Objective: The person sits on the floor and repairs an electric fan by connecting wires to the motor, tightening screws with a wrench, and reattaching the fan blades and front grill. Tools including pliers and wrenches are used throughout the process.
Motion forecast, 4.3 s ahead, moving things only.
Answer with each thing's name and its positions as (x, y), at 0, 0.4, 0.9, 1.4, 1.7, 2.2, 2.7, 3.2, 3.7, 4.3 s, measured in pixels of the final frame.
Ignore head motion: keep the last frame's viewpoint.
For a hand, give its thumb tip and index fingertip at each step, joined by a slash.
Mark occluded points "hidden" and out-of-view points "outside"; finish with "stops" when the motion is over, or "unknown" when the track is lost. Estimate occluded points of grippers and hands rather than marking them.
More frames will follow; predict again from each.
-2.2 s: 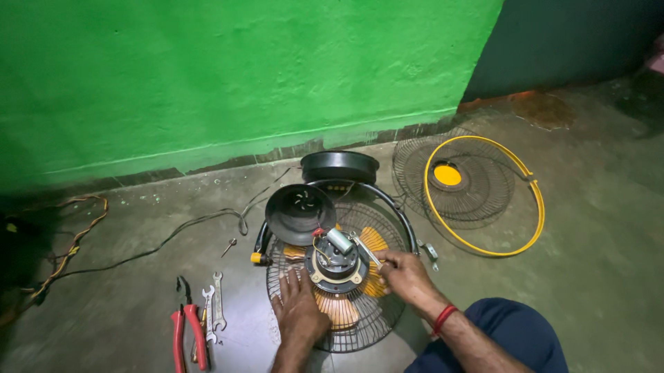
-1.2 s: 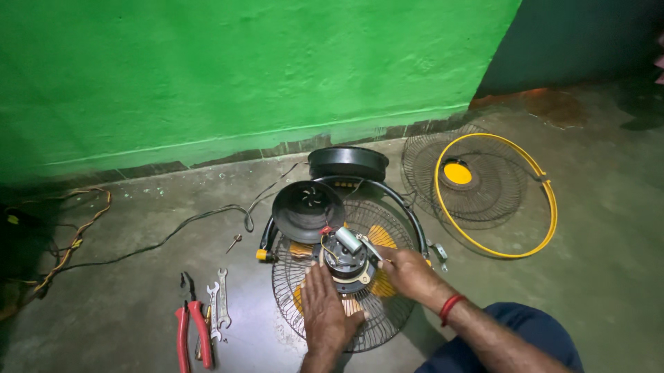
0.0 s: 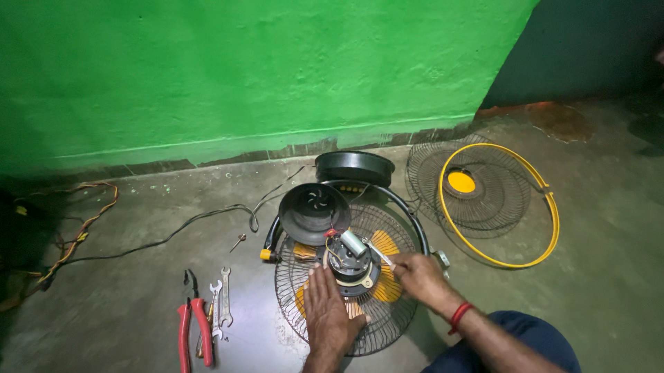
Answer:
silver ring wrench: (395, 267) (384, 277) (396, 226) (400, 265) (385, 280) (400, 231) (398, 251) (387, 281) (402, 232) (392, 273)
right hand: (393, 267)/(389, 263) (384, 272)/(375, 264) (406, 227)/(395, 222) (399, 265)/(393, 260) (377, 272)/(371, 277) (415, 238)/(396, 226) (396, 252)/(388, 243) (380, 269)/(373, 270) (402, 234)/(397, 229) (384, 267)/(381, 272)

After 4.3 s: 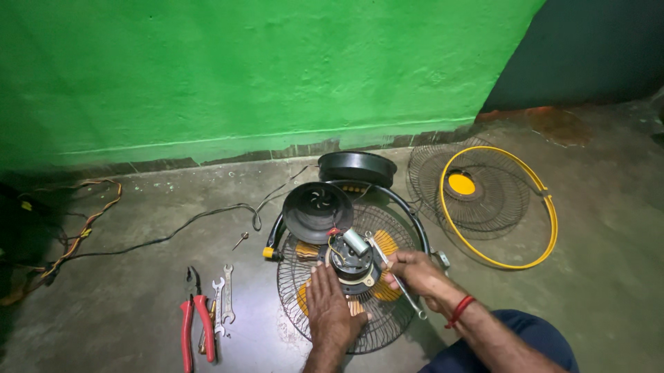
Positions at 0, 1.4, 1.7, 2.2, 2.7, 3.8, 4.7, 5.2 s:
silver ring wrench: (394, 274) (405, 227) (396, 268) (386, 288) (376, 308) stops
left hand: (369, 318)/(324, 265) (368, 319)/(323, 266) (348, 297)/(327, 260) (342, 288)/(327, 267) (360, 310)/(326, 268) stops
right hand: (387, 267)/(384, 272) (403, 228)/(402, 227) (397, 270)/(395, 273) (367, 290)/(367, 286) (369, 241)/(369, 236) (366, 243)/(360, 233) stops

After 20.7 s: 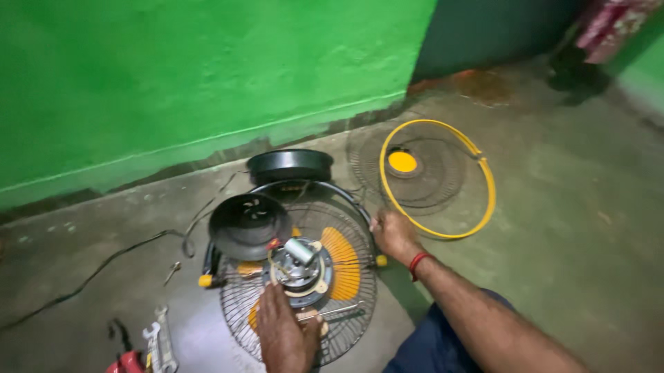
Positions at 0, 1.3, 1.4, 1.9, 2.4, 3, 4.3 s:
left hand: (318, 319)/(275, 281) (321, 316)/(277, 280) (317, 315)/(275, 280) (307, 310)/(275, 282) stops
right hand: (371, 224)/(375, 223) (368, 247)/(371, 243) (353, 257)/(354, 245) (299, 290)/(302, 237) (301, 290)/(304, 237) (299, 277)/(305, 237) (302, 250)/(308, 234)

